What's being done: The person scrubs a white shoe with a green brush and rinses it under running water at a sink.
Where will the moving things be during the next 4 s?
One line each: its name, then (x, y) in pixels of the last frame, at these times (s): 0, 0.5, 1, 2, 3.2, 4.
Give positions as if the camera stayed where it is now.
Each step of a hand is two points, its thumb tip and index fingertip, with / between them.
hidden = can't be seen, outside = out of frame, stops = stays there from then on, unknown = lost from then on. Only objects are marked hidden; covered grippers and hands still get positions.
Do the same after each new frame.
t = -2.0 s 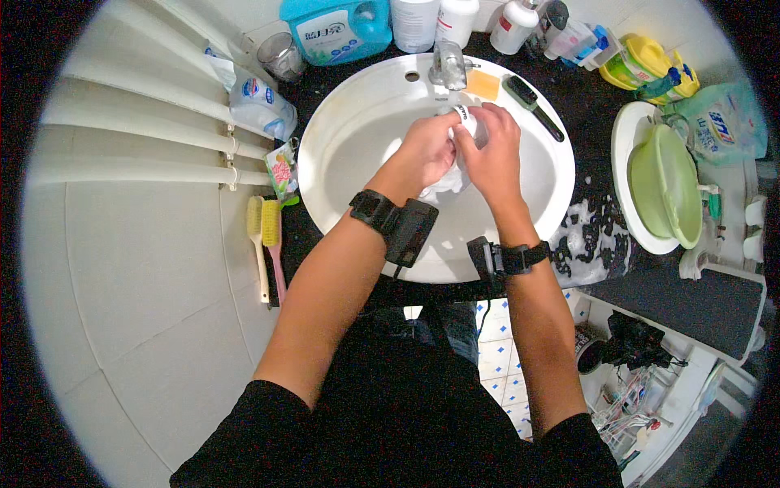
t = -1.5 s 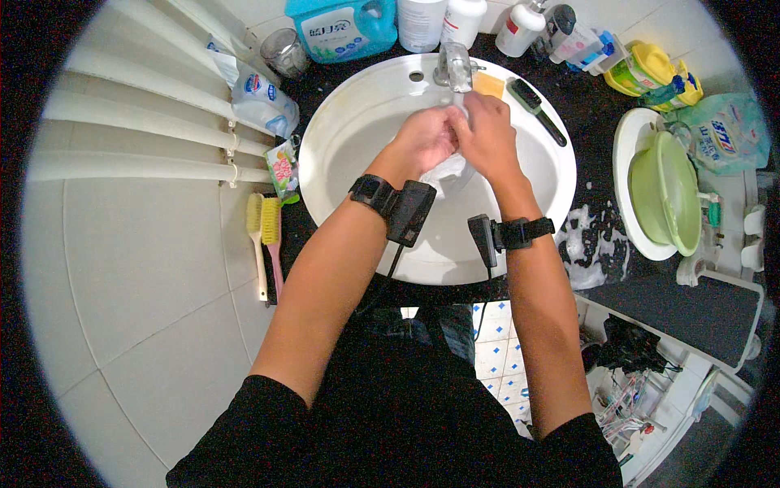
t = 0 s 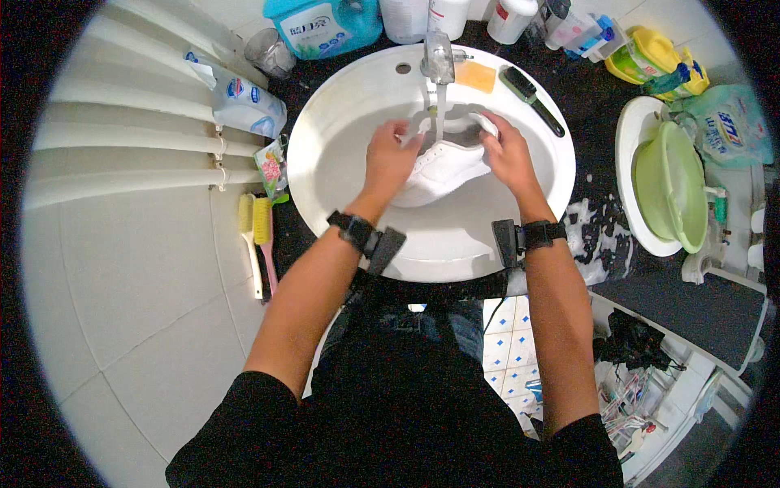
white shoe: (441, 160) (432, 165) (429, 161) (490, 165) (488, 175) (481, 163)
left hand: (420, 134)/(409, 129) (422, 128)/(414, 135) (423, 121)/(414, 129) (420, 130)/(428, 136) (446, 160)/(446, 162) (418, 140)/(435, 148)
right hand: (482, 137)/(482, 117) (465, 150)/(472, 122) (466, 159)/(474, 133) (543, 193)/(562, 156) (479, 207)/(494, 184) (413, 159)/(435, 140)

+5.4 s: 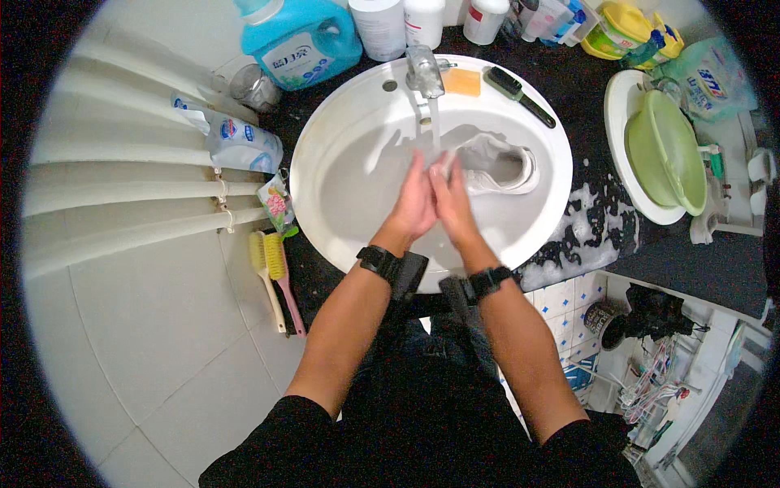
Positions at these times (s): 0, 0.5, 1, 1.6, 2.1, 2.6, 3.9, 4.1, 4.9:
white shoe: (478, 166) (469, 170) (454, 165) (422, 161) (425, 150) (434, 148) (433, 143) (431, 144) (442, 151)
left hand: (417, 152)/(450, 157) (438, 156)/(466, 168) (437, 165)/(447, 170) (439, 177)/(443, 154) (443, 164)/(451, 143) (436, 158)/(438, 156) (435, 162)/(438, 142) (434, 172)/(441, 145) (433, 127)/(408, 112)
right hand: (437, 167)/(447, 158) (469, 176)/(461, 171) (492, 187)/(488, 182) (450, 161)/(450, 153) (466, 153)/(458, 149) (471, 161)/(459, 171) (448, 149)/(438, 143) (451, 155)/(441, 148) (479, 163)/(472, 158)

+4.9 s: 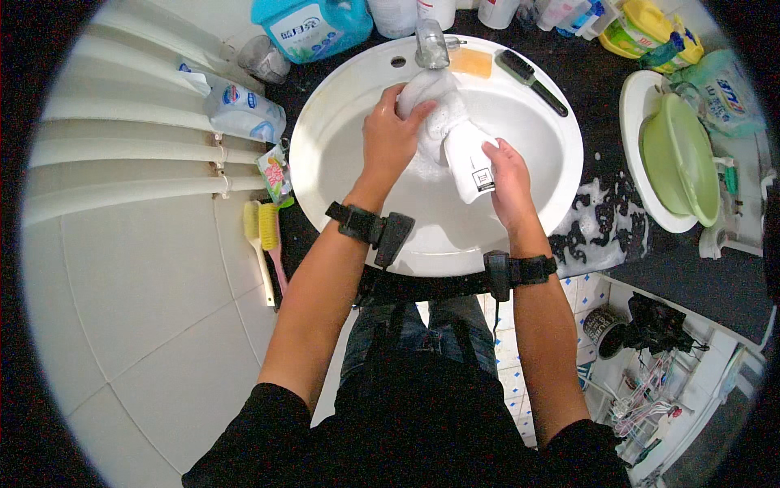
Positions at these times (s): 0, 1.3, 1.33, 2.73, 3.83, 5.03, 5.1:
white shoe: (446, 131) (416, 158) (419, 159) (429, 163) (451, 158) (435, 155) (433, 155)
left hand: (437, 105)/(413, 90) (359, 167)/(376, 154) (362, 169)/(381, 156) (409, 129)/(416, 141) (432, 141)/(438, 145) (458, 220)/(431, 164) (459, 221)/(432, 163)
right hand: (484, 146)/(477, 142) (426, 191)/(430, 166) (439, 187)/(445, 165) (461, 187)/(470, 180) (480, 169)/(487, 158) (457, 174)/(426, 163) (455, 172)/(420, 160)

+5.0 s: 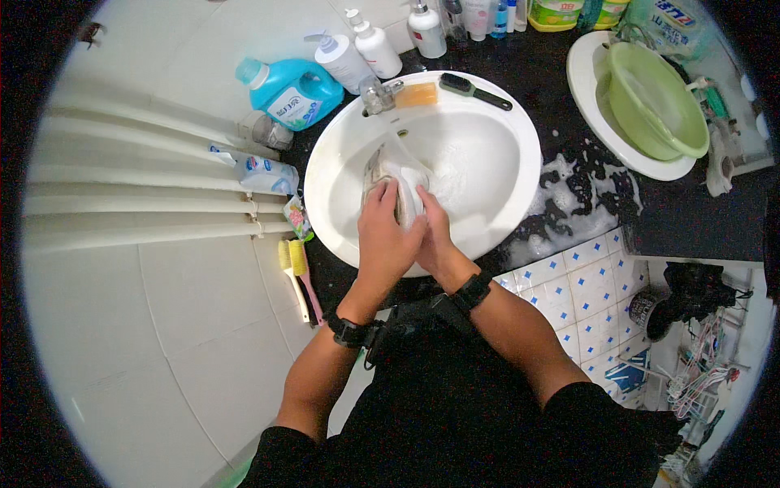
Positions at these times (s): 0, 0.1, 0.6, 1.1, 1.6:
white shoe: (396, 176) (393, 176) (310, 154) (368, 188) (359, 179)
left hand: (420, 219)/(390, 183) (420, 220)/(389, 182) (362, 205)/(312, 150) (377, 219)/(340, 158) (371, 205)/(343, 150)
right hand: (420, 186)/(398, 185) (418, 185)/(392, 183) (347, 146)/(315, 151) (384, 140)/(366, 161) (356, 166)/(357, 166)

